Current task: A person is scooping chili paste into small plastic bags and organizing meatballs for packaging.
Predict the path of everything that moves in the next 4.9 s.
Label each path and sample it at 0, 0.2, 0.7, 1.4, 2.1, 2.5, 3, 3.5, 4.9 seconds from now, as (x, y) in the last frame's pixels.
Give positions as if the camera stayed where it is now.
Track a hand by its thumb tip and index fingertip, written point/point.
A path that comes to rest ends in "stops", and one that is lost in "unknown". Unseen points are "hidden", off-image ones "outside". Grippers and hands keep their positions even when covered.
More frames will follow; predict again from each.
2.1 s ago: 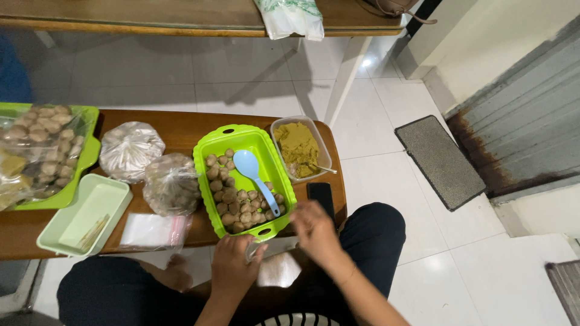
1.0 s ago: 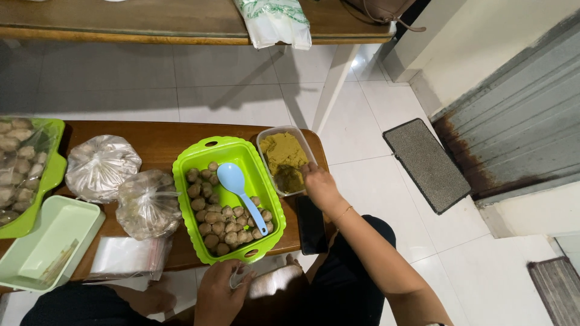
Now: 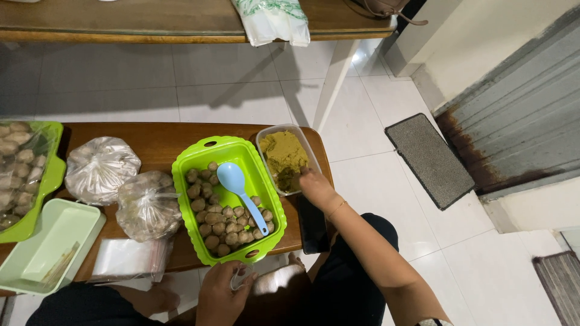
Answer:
small clear zip bag: (240, 278) (242, 277) (244, 276) (241, 277) (242, 277) (243, 277) (243, 278) (243, 278) (252, 217)
left hand: (253, 277)/(243, 268) (255, 276)/(244, 266) (258, 276)/(247, 265) (255, 276)/(246, 267) (256, 276)/(245, 267) (257, 276)/(247, 269) (258, 277)/(247, 269) (258, 276)/(247, 269) (265, 218)/(255, 206)
right hand: (308, 183)/(302, 181) (314, 182)/(304, 176) (315, 187)/(298, 178) (306, 180)/(308, 184) (302, 184)/(303, 185) (299, 187)/(289, 178) (301, 184)/(292, 176) (304, 188)/(302, 187) (308, 176)/(305, 177)

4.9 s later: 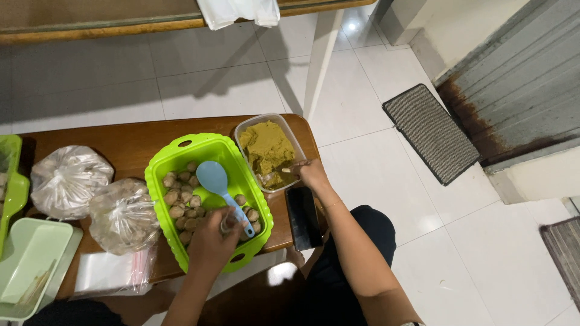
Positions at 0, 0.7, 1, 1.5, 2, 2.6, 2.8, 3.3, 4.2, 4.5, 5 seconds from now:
small metal spoon with cream handle: (284, 169) (288, 161) (289, 164) (289, 166) (289, 170) (297, 165) (292, 166) (291, 156) (275, 163) (276, 165) (281, 163)
small clear zip bag: (230, 223) (260, 173) (264, 173) (268, 174) (280, 177) (277, 174) (277, 173) (241, 163) (224, 175) (225, 175) (229, 174)
left hand: (244, 224)/(233, 209) (260, 172)/(251, 163) (259, 171)/(254, 155) (264, 182)/(264, 158) (274, 184)/(277, 164) (272, 180)/(272, 162) (275, 179)/(275, 160) (249, 151)/(238, 145) (228, 163)/(228, 150) (229, 164)/(228, 150) (235, 165)/(231, 150)
right hand: (292, 170)/(289, 170) (303, 162)/(298, 160) (302, 163)/(297, 161) (300, 166)/(295, 166) (287, 176)/(283, 172) (306, 173)/(302, 167) (300, 170)/(296, 166) (301, 163)/(296, 158) (283, 174)/(275, 165) stops

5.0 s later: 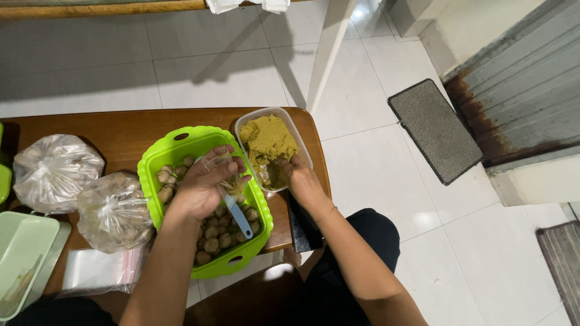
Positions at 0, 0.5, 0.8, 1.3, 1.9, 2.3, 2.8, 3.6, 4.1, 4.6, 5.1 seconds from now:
small metal spoon with cream handle: (283, 162) (285, 165) (282, 167) (278, 172) (274, 171) (275, 169) (288, 163) (291, 174) (286, 178) (296, 171) (294, 172)
small clear zip bag: (228, 177) (229, 177) (229, 178) (229, 178) (230, 177) (233, 179) (230, 174) (268, 175) (268, 179) (264, 175) (252, 182)
left hand: (235, 167)/(231, 150) (233, 168)/(232, 152) (233, 168)/(233, 152) (236, 168)/(235, 152) (234, 166)/(235, 151) (232, 162)/(242, 151) (246, 176)/(238, 159) (255, 178)/(266, 164) (256, 180)/(265, 168) (259, 181)/(264, 164) (256, 174)/(255, 152)
right hand: (286, 172)/(279, 166) (292, 175)/(288, 169) (290, 183)/(288, 178) (285, 176)/(283, 173) (278, 175)/(274, 170) (282, 171)/(278, 169) (302, 165)/(296, 161) (301, 178)/(293, 176) (293, 185)/(287, 181) (310, 178)/(300, 172) (304, 179)/(298, 171)

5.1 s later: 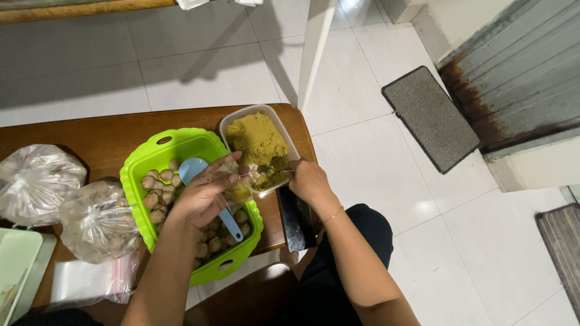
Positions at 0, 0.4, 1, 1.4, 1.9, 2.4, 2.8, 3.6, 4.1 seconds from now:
small clear zip bag: (235, 185) (233, 199) (242, 228) (241, 256) (250, 258) (253, 259) (254, 260) stops
left hand: (238, 176)/(238, 153) (236, 191)/(244, 176) (248, 220)/(253, 210) (249, 243)/(247, 229) (259, 260)/(257, 253) (241, 248)/(244, 243) (243, 249)/(247, 246) (245, 248)/(247, 248) (249, 248)/(251, 247)
right hand: (292, 178)/(286, 170) (296, 175)/(293, 165) (265, 209)/(259, 200) (252, 242)/(252, 241) (266, 238)/(265, 238) (267, 238)/(266, 241) (268, 240)/(267, 243) (265, 244)/(264, 245) (260, 250)/(259, 250)

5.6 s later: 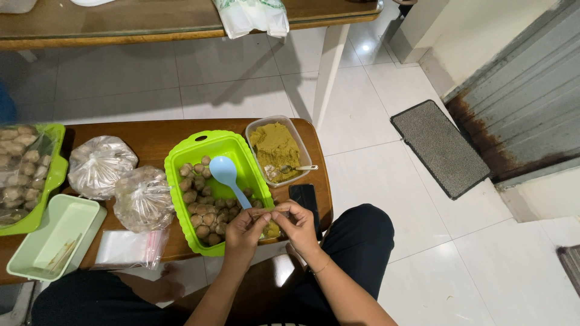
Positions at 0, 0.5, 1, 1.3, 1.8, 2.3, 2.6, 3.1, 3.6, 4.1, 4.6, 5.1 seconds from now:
small clear zip bag: (270, 226) (268, 224) (269, 219) (268, 219) (266, 222) (262, 226) (261, 227) (140, 231) (43, 244) (53, 249) (61, 254) (61, 254)
left hand: (268, 216)/(270, 213) (261, 215)/(265, 215) (257, 215)/(256, 215) (257, 217)/(255, 218) (265, 222)/(262, 219) (261, 226)/(259, 224) (259, 226)/(257, 229) (146, 230)/(147, 225) (32, 249)/(30, 246) (67, 246)/(66, 240) (141, 253)/(145, 230) (143, 266)/(143, 232)
right hand: (273, 213)/(272, 214) (274, 213)/(275, 216) (278, 210)/(277, 211) (278, 210)/(277, 211) (271, 216)/(270, 215) (263, 220)/(263, 220) (263, 222)/(261, 221) (265, 218)/(261, 207) (262, 216)/(259, 207) (258, 217)/(255, 210) (176, 280)/(170, 280) (159, 262)/(157, 255)

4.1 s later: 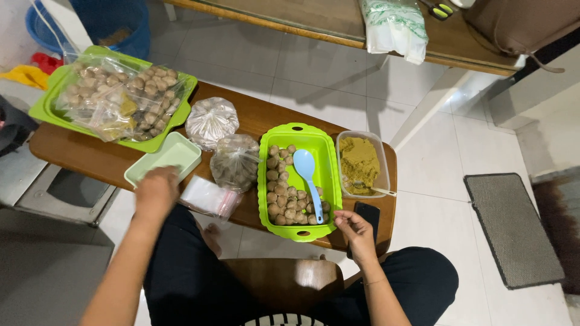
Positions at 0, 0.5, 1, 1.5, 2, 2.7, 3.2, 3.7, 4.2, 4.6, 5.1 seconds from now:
small clear zip bag: hidden hidden hidden hidden hidden (229, 208) (244, 227) (267, 244) (273, 258) (276, 255) (290, 255)
left hand: (174, 177)/(173, 172) (214, 207)/(223, 189) (213, 219)/(223, 191) (214, 217)/(225, 193) (225, 208)/(227, 195) (219, 216)/(227, 194) (209, 220)/(225, 191) (271, 253)/(265, 234) (269, 261)/(275, 259) (273, 260)/(277, 263) (289, 262)/(286, 256)
right hand: (337, 219)/(335, 211) (245, 243)/(240, 241) (228, 221)/(227, 215) (224, 211)/(223, 209) (235, 212)/(234, 217) (236, 212)/(234, 214) (261, 228)/(259, 234) (273, 242)/(272, 246) (296, 248)/(282, 250) (292, 257)/(289, 255) (292, 254)/(293, 256)

